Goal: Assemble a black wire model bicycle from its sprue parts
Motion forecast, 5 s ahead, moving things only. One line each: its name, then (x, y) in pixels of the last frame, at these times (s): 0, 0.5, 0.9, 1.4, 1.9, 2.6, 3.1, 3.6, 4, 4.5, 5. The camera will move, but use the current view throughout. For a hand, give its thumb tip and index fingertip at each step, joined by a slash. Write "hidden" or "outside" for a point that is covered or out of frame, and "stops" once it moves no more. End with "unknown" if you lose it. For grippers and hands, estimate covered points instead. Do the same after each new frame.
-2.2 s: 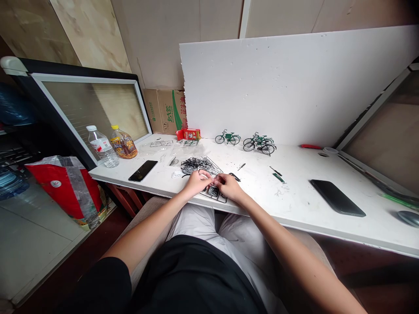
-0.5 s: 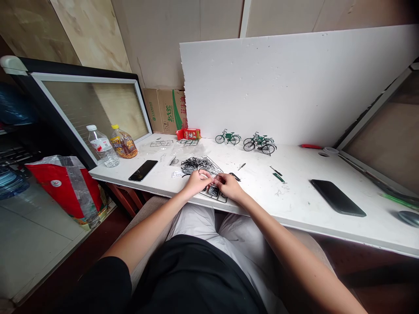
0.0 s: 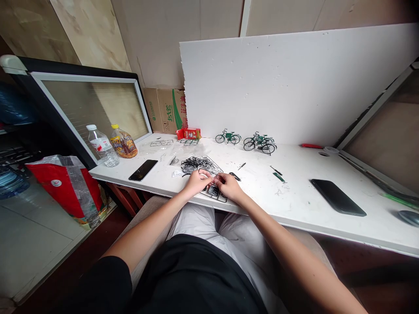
black plastic sprue frame with bicycle parts: (213, 188) (213, 188) (212, 187) (211, 178) (211, 176) (214, 178) (215, 177) (216, 179) (215, 178) (216, 178) (218, 181)
left hand: (214, 179)/(210, 177) (214, 177)/(209, 176) (215, 176)/(211, 174) (210, 167)/(205, 167) (213, 168)/(211, 169) (215, 176)/(213, 173) (220, 175)/(219, 174) (216, 178)/(213, 174) (221, 176)/(218, 172) stops
right hand: (215, 180)/(217, 184) (211, 180)/(214, 183) (213, 180)/(210, 173) (218, 169)/(218, 168) (217, 171)/(217, 172) (222, 169)/(221, 175) (228, 170)/(222, 172) (221, 170)/(221, 176) (227, 169)/(222, 174) (228, 173)/(221, 176) (222, 171)/(223, 178)

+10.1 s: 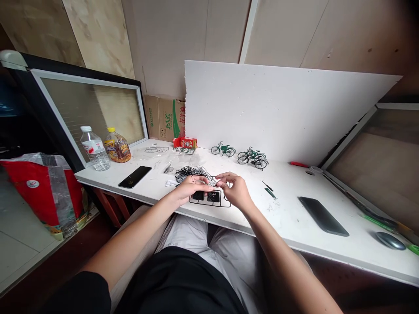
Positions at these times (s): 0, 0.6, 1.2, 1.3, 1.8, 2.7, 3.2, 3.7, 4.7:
black plastic sprue frame with bicycle parts: (210, 193) (208, 194) (209, 188) (207, 189) (208, 185) (213, 185) (212, 185) (211, 186) (203, 197)
left hand: (215, 189)/(208, 185) (216, 189)/(209, 185) (211, 186)/(201, 182) (211, 186)/(200, 181) (212, 184)/(203, 177) (209, 187)/(222, 176) (203, 185)/(217, 177) (209, 187)/(218, 181) (214, 189)/(214, 193)
right hand: (218, 183)/(216, 187) (221, 186)/(214, 190) (218, 181)/(219, 186) (222, 181)/(219, 186) (223, 181)/(220, 185) (220, 174)/(223, 182) (219, 176)/(219, 182) stops

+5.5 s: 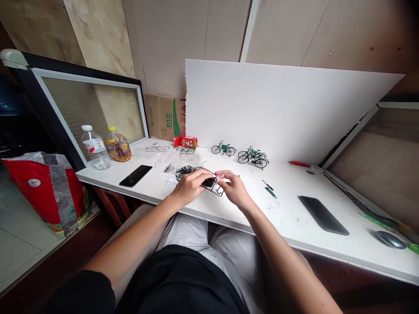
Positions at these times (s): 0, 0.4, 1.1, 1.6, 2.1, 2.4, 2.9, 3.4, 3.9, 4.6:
black plastic sprue frame with bicycle parts: (210, 182) (209, 179) (210, 181) (211, 182) (207, 181) (203, 185) (210, 182) (210, 183) (202, 191) (213, 179)
left hand: (205, 181)/(214, 176) (212, 181)/(213, 177) (207, 180)/(213, 176) (208, 182)/(212, 178) (213, 181)/(213, 182) (213, 182)/(213, 187) (204, 180)/(214, 176) (214, 182)/(213, 180) (215, 184)/(211, 186) (203, 189)/(221, 177)
right hand: (215, 176)/(216, 182) (215, 177)/(214, 180) (218, 177)/(213, 180) (214, 181)/(217, 187) (217, 181)/(219, 185) (215, 181)/(218, 186) (214, 181)/(214, 182) (217, 182)/(220, 184) (225, 186)/(219, 185) (222, 176)/(219, 179)

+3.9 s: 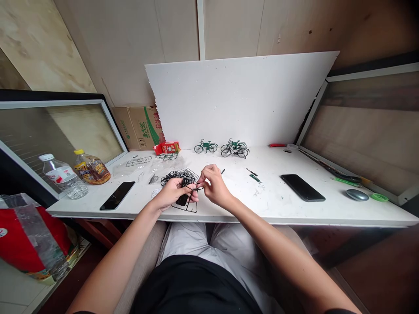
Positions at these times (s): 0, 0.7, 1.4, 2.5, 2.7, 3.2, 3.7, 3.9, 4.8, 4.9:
black plastic sprue frame with bicycle parts: (186, 195) (194, 180) (194, 186) (193, 189) (193, 189) (195, 192) (195, 189) (193, 190) (192, 181) (191, 177)
left hand: (196, 185)/(194, 188) (187, 193)/(200, 177) (197, 185)/(196, 182) (195, 188)/(194, 185) (197, 190)/(196, 187) (200, 191)/(199, 189) (197, 187)/(195, 185) (195, 188)/(193, 186) (194, 182)/(195, 180) (192, 180)/(193, 178)
right hand: (208, 184)/(201, 185) (204, 175)/(201, 179) (207, 177)/(201, 181) (202, 177)/(199, 182) (204, 178)/(201, 182) (207, 180)/(202, 184) (208, 180)/(203, 185) (208, 183)/(202, 188) (207, 172)/(201, 174) (205, 171)/(204, 173)

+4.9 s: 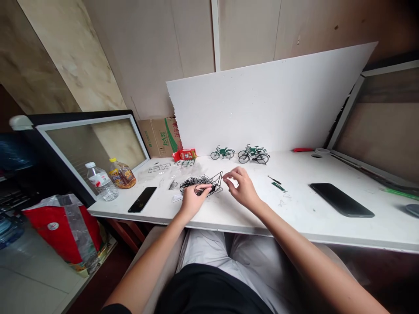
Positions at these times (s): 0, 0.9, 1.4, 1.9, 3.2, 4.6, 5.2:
black plastic sprue frame with bicycle parts: (209, 185) (215, 191) (211, 194) (214, 196) (214, 199) (210, 196) (211, 194)
left hand: (210, 188)/(212, 186) (208, 195)/(214, 188) (212, 195)/(214, 191) (213, 197)/(217, 192) (214, 198)/(218, 197) (214, 197)/(206, 178) (213, 192)/(206, 178)
right hand: (224, 178)/(222, 180) (219, 185)/(220, 188) (215, 191)/(216, 194) (215, 191)/(216, 191) (223, 195)/(213, 186) (218, 189)/(215, 192) (217, 185)/(218, 188)

